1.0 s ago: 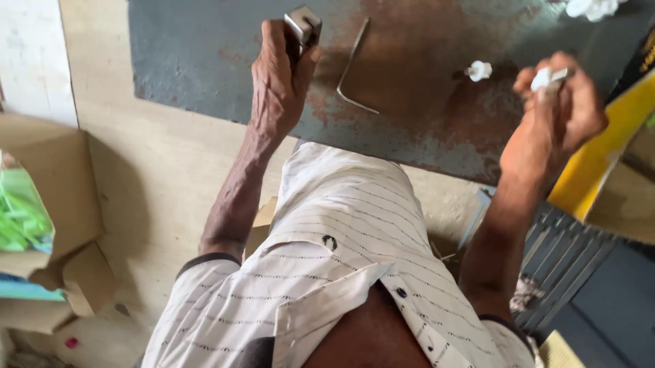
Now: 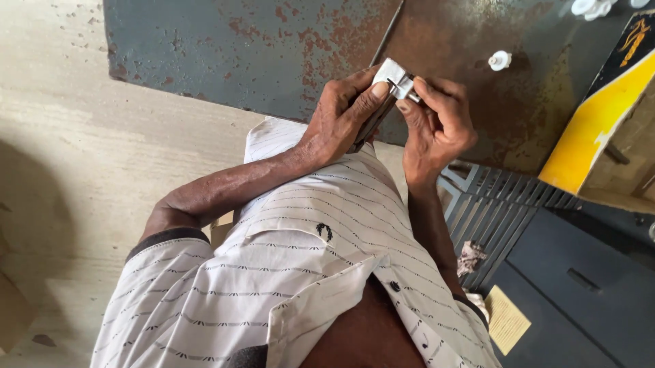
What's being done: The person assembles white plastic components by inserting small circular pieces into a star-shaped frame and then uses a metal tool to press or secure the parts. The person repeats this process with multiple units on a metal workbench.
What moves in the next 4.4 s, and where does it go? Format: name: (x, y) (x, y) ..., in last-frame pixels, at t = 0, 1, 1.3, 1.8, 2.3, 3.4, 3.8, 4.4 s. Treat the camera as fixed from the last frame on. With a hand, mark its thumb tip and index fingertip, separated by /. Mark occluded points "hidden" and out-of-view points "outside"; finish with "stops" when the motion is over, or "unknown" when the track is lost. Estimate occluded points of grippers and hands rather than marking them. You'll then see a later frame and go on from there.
slotted metal clamp block: (380, 99) (323, 101) (328, 100) (340, 100) (347, 98) (379, 75) (376, 8) outside
L-shaped metal hex key: (387, 34) (362, 68) (397, 76) (364, 90) (375, 86) (399, 105) (378, 82) (390, 66)
white plastic part with metal shaft: (403, 88) (316, 60) (325, 60) (340, 60) (350, 61) (395, 93) (406, 61) (423, 11)
left hand: (382, 88)/(394, 77) (304, 63)/(347, 85) (314, 63)/(354, 87) (324, 61)/(365, 94) (329, 57)/(361, 80) (393, 105)/(383, 47) (401, 32)/outside (429, 12)/outside
right hand: (401, 98)/(418, 82) (383, 98)/(388, 96) (407, 94)/(410, 88) (390, 102)/(393, 100) (401, 99)/(400, 103) (412, 88)/(406, 96) (383, 125)/(392, 125) (383, 112)/(377, 104)

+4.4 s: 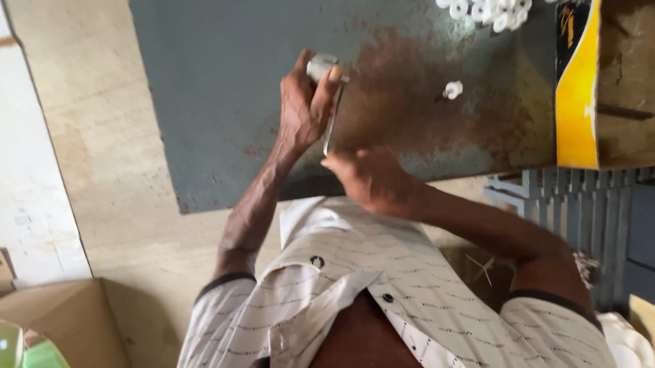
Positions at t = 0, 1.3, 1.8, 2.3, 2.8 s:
slotted metal clamp block: (321, 71) (346, 99) (337, 80) (331, 93) (345, 92)
L-shaped metal hex key: (333, 121) (390, 72) (346, 128) (364, 129) (398, 84)
white plastic part with metal shaft: (342, 78) (366, 112) (358, 92) (356, 102) (370, 107)
left hand: (341, 78)/(329, 68) (351, 94)/(342, 90) (356, 83)/(347, 86) (353, 94)/(340, 89) (354, 99)/(343, 89)
right hand: (351, 151)/(345, 147) (394, 86)/(395, 86) (369, 138)/(369, 138) (375, 143)/(380, 149) (419, 116)/(420, 121)

